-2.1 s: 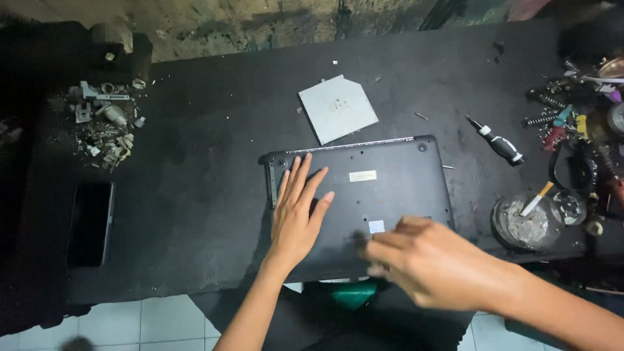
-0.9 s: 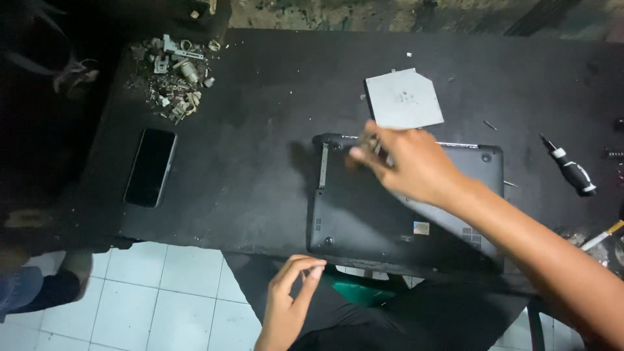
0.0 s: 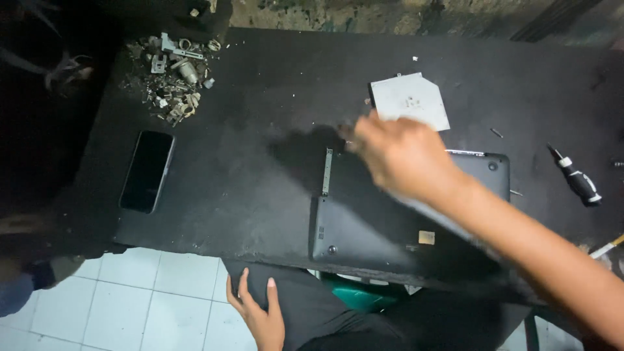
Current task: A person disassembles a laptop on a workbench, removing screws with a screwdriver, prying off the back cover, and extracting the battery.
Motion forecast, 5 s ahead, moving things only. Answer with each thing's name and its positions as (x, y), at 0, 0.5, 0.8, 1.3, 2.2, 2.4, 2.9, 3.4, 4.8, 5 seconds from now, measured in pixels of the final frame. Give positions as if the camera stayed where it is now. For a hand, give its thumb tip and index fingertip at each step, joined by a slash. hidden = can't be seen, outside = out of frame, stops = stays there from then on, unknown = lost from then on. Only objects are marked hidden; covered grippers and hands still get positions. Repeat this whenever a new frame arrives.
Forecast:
wooden-handled paintbrush: (351, 137) (339, 176) (361, 129) (543, 171) (554, 186) stops
black laptop back cover: (409, 214) (409, 214) (409, 214) (409, 214) (409, 214) (409, 214) (409, 214) (409, 214) (479, 50) (463, 9)
left hand: (268, 281)/(248, 270) (271, 278)/(251, 266) (270, 277)/(250, 267) (269, 277)/(247, 269) (270, 276)/(247, 269) (268, 276)/(246, 270) (268, 277)/(246, 270) (267, 276)/(246, 270) (346, 94)/(342, 75) (349, 45)/(333, 36)
right hand: (369, 148)/(365, 148) (334, 179)/(338, 181) (353, 135)/(367, 130) (540, 172)/(561, 170) (431, 200)/(442, 181) (327, 224)/(331, 207) (305, 202)/(323, 189) (309, 187)/(331, 187) (555, 116)/(564, 118) (539, 63)/(561, 63)

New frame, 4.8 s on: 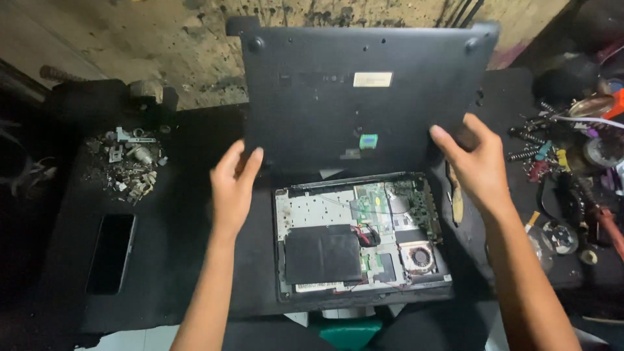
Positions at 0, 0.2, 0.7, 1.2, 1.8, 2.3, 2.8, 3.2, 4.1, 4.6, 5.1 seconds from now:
black laptop back cover: (361, 99) (347, 70) (335, 52) (334, 98) stops
left hand: (265, 152)/(262, 138) (269, 113)/(256, 108) (275, 90)/(258, 90) (274, 107)/(264, 96) (345, 262)/(340, 223) (344, 261)/(344, 230) (311, 247)/(325, 238) (289, 249)/(287, 210) (299, 282)/(294, 208) stops
right hand: (436, 134)/(444, 134) (417, 97)/(433, 94) (392, 76)/(413, 65) (422, 83)/(430, 73) (465, 210)/(469, 208) (496, 198)/(503, 196) (477, 197)/(487, 181) (398, 244)/(399, 221) (423, 235)/(416, 213) (429, 236)/(422, 213) (443, 235)/(433, 210)

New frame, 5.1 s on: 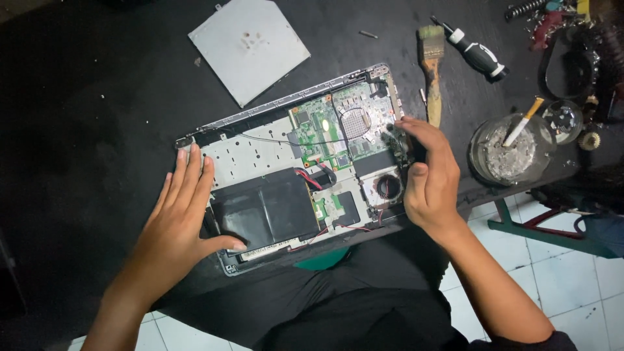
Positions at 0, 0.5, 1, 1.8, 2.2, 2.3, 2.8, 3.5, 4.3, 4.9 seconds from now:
black and white screwdriver: (473, 52) (473, 52) (473, 52) (473, 52) (473, 52) (473, 52) (471, 47) (467, 61) (462, 70) (462, 70)
left hand: (246, 245)/(211, 158) (248, 245)/(213, 158) (251, 244)/(213, 159) (249, 243)/(213, 158) (260, 240)/(227, 162) (274, 228)/(249, 167) (301, 188)/(295, 166) stops
right hand: (420, 168)/(405, 126) (422, 165)/(408, 126) (416, 166)/(405, 126) (422, 169)/(410, 135) (436, 137)/(439, 122) (464, 108)/(467, 89) (478, 64)/(512, 64) (473, 80)/(503, 82) (323, 170)/(326, 165) (325, 167)/(327, 165)

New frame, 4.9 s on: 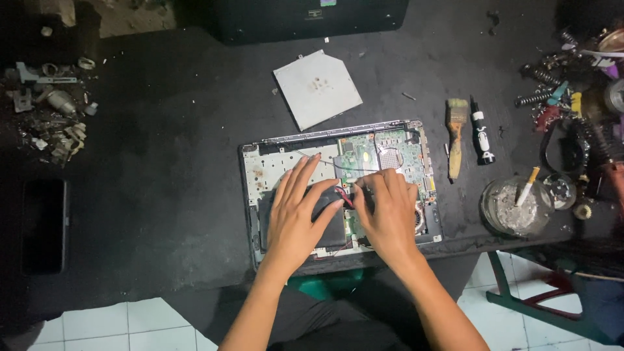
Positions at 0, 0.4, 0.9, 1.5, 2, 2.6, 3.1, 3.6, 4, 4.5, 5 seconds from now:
left hand: (342, 202)/(339, 183) (342, 202)/(338, 182) (343, 202)/(339, 181) (343, 202)/(339, 182) (342, 202)/(338, 182) (337, 196)/(338, 181) (347, 194)/(350, 187) (341, 192)/(345, 192) (341, 191)/(346, 192) (343, 198)/(345, 196) (341, 195)/(341, 194)
right hand: (358, 190)/(360, 189) (358, 192)/(359, 189) (358, 193)/(358, 189) (359, 194)/(359, 189) (359, 196)/(362, 194) (364, 187)/(374, 191) (353, 202)/(354, 200) (351, 203)/(347, 194) (353, 199)/(351, 197) (356, 196)/(355, 195) (352, 197)/(350, 197)

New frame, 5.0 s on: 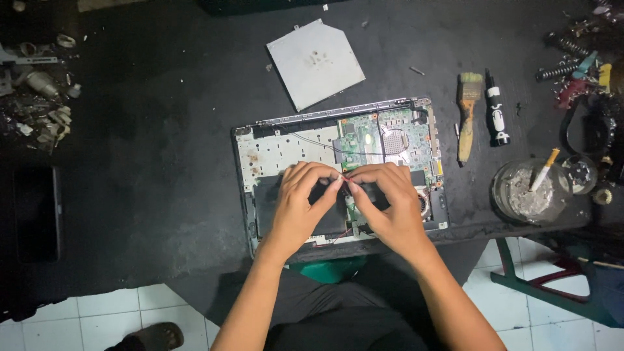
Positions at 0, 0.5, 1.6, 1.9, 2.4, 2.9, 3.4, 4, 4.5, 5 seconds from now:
wooden-handled paintbrush: (468, 114) (468, 114) (468, 114) (468, 114) (468, 114) (468, 114) (468, 114) (496, 102) (488, 192) (351, 272)
flat black laptop battery: (300, 206) (300, 206) (300, 206) (300, 206) (300, 206) (300, 206) (299, 207) (302, 217) (308, 198) (350, 214)
left hand: (340, 181)/(341, 181) (343, 184)/(343, 183) (342, 182)/(345, 182) (339, 179)/(344, 169) (336, 179)/(341, 173) (313, 165)/(323, 164) (288, 202)/(283, 174) (278, 198)/(276, 195) (256, 196)/(292, 178) (275, 217)/(341, 192)
right hand: (352, 183)/(350, 183) (352, 183)/(350, 181) (351, 186)/(352, 181) (354, 185)/(360, 173) (467, 308)/(444, 325) outside (461, 151)/(497, 158) (507, 126)/(527, 113) (559, 208)/(540, 189) (392, 295)/(373, 288)

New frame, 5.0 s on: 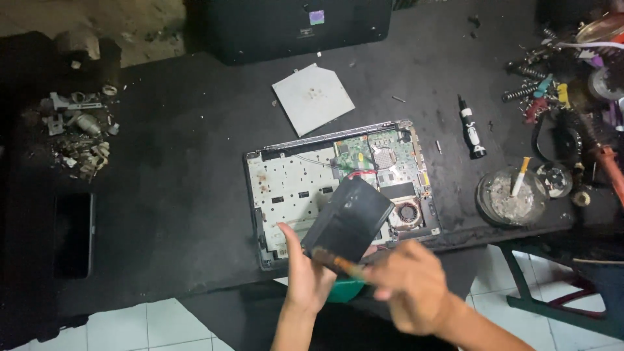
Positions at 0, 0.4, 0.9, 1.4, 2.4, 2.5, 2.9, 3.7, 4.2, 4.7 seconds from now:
wooden-handled paintbrush: (349, 268) (391, 208) (346, 269) (368, 263) (355, 274) (345, 261) (336, 255) (384, 264) (401, 254) (402, 221)
flat black laptop battery: (348, 222) (345, 231) (335, 221) (323, 220) (345, 247) (347, 249) (350, 254) (332, 250) (328, 249) (327, 247)
left hand: (281, 225)/(339, 203) (278, 230)/(337, 206) (269, 233)/(324, 210) (259, 233)/(308, 203) (261, 222)/(328, 207) (266, 219)/(354, 211) (271, 222)/(359, 215) (244, 225)/(333, 212) (240, 224)/(326, 210) (240, 225)/(323, 209)
right hand: (385, 283)/(369, 279) (421, 217)/(447, 221) (381, 293)/(372, 294) (405, 290)/(394, 298) (375, 287)/(357, 282) (379, 270)/(368, 285) (365, 271)/(355, 265) (401, 265)/(378, 262) (410, 251)/(394, 255) (427, 230)/(416, 223)

